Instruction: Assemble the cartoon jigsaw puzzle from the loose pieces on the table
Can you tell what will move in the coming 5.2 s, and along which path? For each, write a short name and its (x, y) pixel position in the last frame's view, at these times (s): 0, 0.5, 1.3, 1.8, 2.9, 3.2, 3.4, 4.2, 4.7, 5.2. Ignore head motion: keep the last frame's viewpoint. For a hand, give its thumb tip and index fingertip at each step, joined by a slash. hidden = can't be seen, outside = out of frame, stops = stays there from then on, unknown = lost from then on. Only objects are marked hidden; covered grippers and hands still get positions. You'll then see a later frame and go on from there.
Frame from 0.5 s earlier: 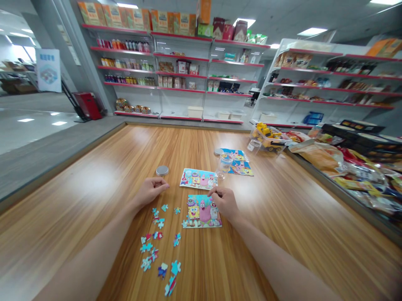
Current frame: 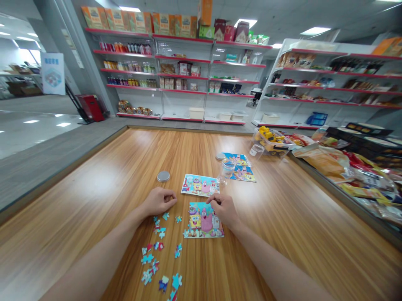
small teal and yellow puzzle piece: (178, 219) (178, 219) (182, 217) (178, 210) (185, 210) (186, 213) (186, 213) (187, 215) (187, 215) hidden
left hand: (176, 200)/(174, 203) (177, 207)/(176, 210) (181, 220)/(181, 215) (176, 211)/(179, 209) (184, 211)/(189, 207) (184, 214)/(191, 209) (184, 214)/(190, 204) (185, 217)/(190, 216) (185, 218)/(189, 218) (186, 218)/(186, 222)
right hand: (212, 201)/(207, 205) (214, 203)/(208, 205) (206, 208)/(201, 204) stops

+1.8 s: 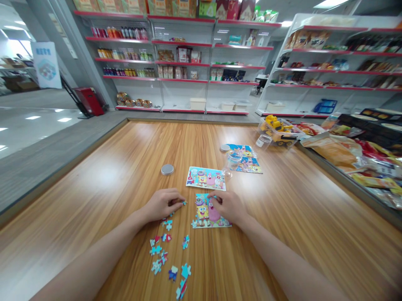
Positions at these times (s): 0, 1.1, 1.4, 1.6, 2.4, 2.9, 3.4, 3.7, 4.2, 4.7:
small teal and yellow puzzle piece: (184, 203) (192, 204) (192, 206) (192, 207) (194, 208) (194, 209) hidden hidden hidden (193, 206)
left hand: (182, 204)/(185, 203) (190, 204)/(195, 200) (190, 208)/(197, 203) (190, 208)/(196, 198) (192, 211)/(196, 210) (192, 212)/(195, 212) (193, 212)/(193, 215) (193, 212)/(187, 217) (194, 211)/(192, 215) (192, 209)/(190, 213)

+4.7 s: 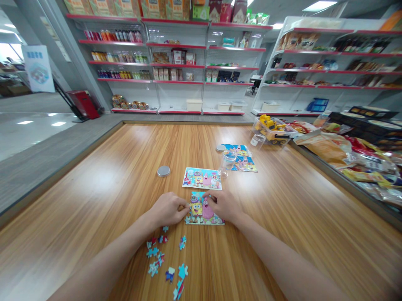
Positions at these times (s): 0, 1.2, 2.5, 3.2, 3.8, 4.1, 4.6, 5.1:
turquoise puzzle piece: hidden (169, 213) (176, 208) stops
turquoise patterned puzzle piece: hidden (166, 216) (166, 216) (172, 213) (172, 210) stops
left hand: (189, 209)/(187, 213) (168, 215)/(171, 212) (175, 209)/(173, 209) (172, 212)/(178, 208) (171, 209)/(180, 206) (169, 208)/(181, 205) (171, 207)/(179, 206) (173, 206)/(179, 205)

